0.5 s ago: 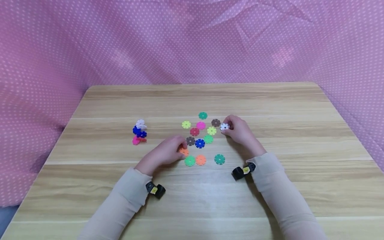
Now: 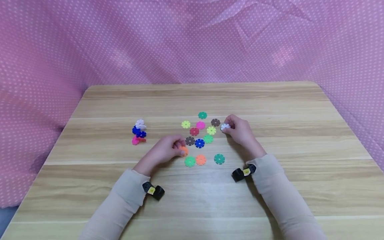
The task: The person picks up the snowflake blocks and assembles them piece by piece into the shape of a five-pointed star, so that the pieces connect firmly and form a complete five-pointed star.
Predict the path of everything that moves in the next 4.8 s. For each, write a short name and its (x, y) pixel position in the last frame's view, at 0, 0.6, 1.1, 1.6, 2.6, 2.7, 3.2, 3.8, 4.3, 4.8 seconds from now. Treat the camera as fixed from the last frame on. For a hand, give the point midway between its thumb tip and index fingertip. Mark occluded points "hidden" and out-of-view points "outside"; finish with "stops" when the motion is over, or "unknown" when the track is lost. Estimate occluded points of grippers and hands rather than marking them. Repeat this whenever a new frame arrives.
white snowflake block: (225, 127) (220, 127) (213, 130) (208, 133) (206, 137) (206, 137) (204, 139) (204, 138) (195, 133) (194, 132)
orange snowflake block: (184, 151) (185, 142) (190, 138) (196, 139) (197, 141) (197, 141) (196, 143) (196, 143) (188, 139) (187, 139)
left hand: (183, 150) (182, 141) (187, 138) (193, 138) (193, 139) (194, 139) (193, 141) (193, 141) (184, 136) (183, 136)
right hand: (221, 127) (217, 126) (210, 131) (205, 135) (202, 139) (202, 139) (199, 142) (200, 141) (207, 151) (213, 161)

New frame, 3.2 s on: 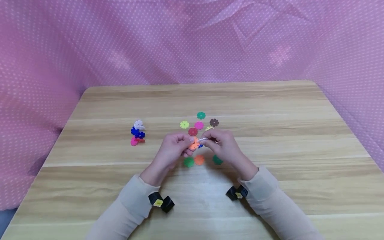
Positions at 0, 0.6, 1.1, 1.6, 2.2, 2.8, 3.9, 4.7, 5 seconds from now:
white snowflake block: (202, 139) (203, 138) (193, 133) (192, 132) (192, 132) (194, 133) (194, 132) (201, 131) (202, 131)
orange snowflake block: (194, 143) (195, 143) (186, 139) (185, 139) (185, 138) (187, 139) (188, 139) (195, 139) (196, 139)
dark green snowflake block: (217, 160) (217, 160) (217, 160) (218, 159) (218, 159) (217, 159) (213, 142) (209, 138) (207, 138)
left hand: (191, 141) (191, 141) (182, 137) (181, 136) (181, 136) (183, 137) (184, 136) (191, 137) (193, 138)
right hand: (197, 142) (198, 141) (205, 151) (212, 161) (212, 160) (213, 160) (210, 145) (206, 140) (204, 138)

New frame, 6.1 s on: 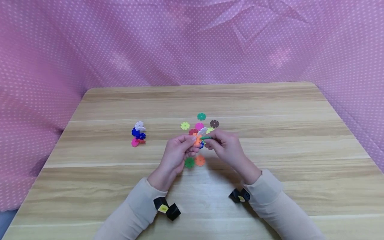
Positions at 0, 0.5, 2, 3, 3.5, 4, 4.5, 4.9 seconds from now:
white snowflake block: (203, 131) (202, 132) (157, 142) (134, 152) stops
orange snowflake block: (197, 140) (197, 141) (152, 149) (129, 159) stops
dark green snowflake block: (206, 138) (205, 139) (159, 148) (135, 158) stops
left hand: (194, 138) (194, 140) (151, 147) (125, 156) (123, 155) (140, 144) (174, 152) (187, 162)
right hand: (202, 140) (200, 141) (202, 140) (207, 138) (209, 137) (213, 128) (212, 120) (210, 122)

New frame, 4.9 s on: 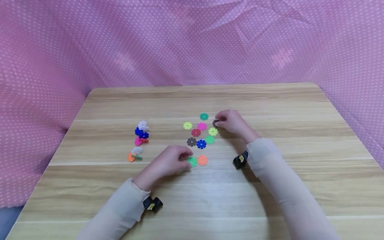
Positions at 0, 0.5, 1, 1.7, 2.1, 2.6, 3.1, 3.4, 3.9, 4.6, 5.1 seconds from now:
light green snowflake block: (193, 161) (192, 162) (192, 161) (190, 155) (192, 143) (194, 141) (195, 143) (196, 143) (197, 146) (190, 143) (190, 142)
brown snowflake block: (216, 123) (216, 123) (216, 123) (221, 123) (214, 128) (207, 137) (204, 140) (204, 141) (204, 143) (198, 141) (198, 139)
left hand: (189, 161) (193, 164) (192, 164) (187, 153) (188, 142) (190, 139) (191, 140) (193, 141) (193, 143) (185, 140) (185, 138)
right hand: (213, 122) (212, 123) (212, 125) (218, 123) (212, 129) (203, 138) (200, 141) (200, 142) (199, 145) (197, 156) (196, 162)

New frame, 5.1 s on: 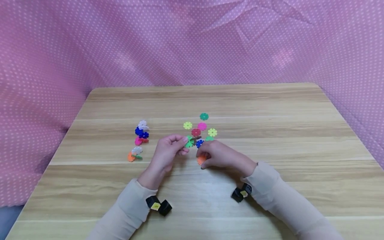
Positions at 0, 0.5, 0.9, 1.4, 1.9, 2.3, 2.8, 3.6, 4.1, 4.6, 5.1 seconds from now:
light green snowflake block: (190, 142) (191, 142) (190, 141) (190, 141) (192, 141) (193, 141) (195, 141) (191, 142) (160, 150) (134, 167) (122, 172)
brown snowflake block: (197, 139) (198, 138) (197, 137) (197, 137) (199, 136) (200, 136) (201, 134) (197, 136) (167, 146) (143, 165) (130, 168)
orange snowflake block: (202, 160) (202, 160) (202, 159) (203, 152) (202, 143) (202, 141) (203, 140) (199, 143) (168, 152) (140, 171) (128, 175)
left hand: (185, 138) (186, 139) (186, 139) (186, 138) (187, 139) (189, 139) (190, 138) (186, 140) (159, 146) (134, 163) (122, 167)
right hand: (196, 162) (197, 162) (197, 161) (199, 154) (200, 144) (200, 143) (200, 142) (196, 145) (200, 143) (201, 143) (203, 140)

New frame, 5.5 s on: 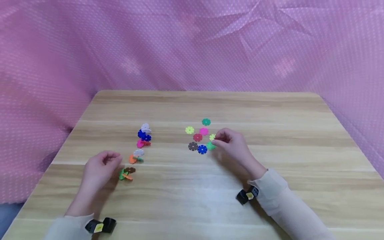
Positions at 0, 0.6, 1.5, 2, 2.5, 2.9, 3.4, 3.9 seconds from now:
yellow snowflake block: (212, 137) (212, 137) (212, 138) (213, 138) (213, 135) (213, 134) (214, 134) (207, 130)
left hand: (119, 156) (161, 144) (193, 147) (192, 150) (192, 149) (192, 148) (190, 142) (192, 139)
right hand: (210, 140) (210, 139) (208, 139) (209, 139) (209, 137) (209, 135) (213, 132) (205, 131)

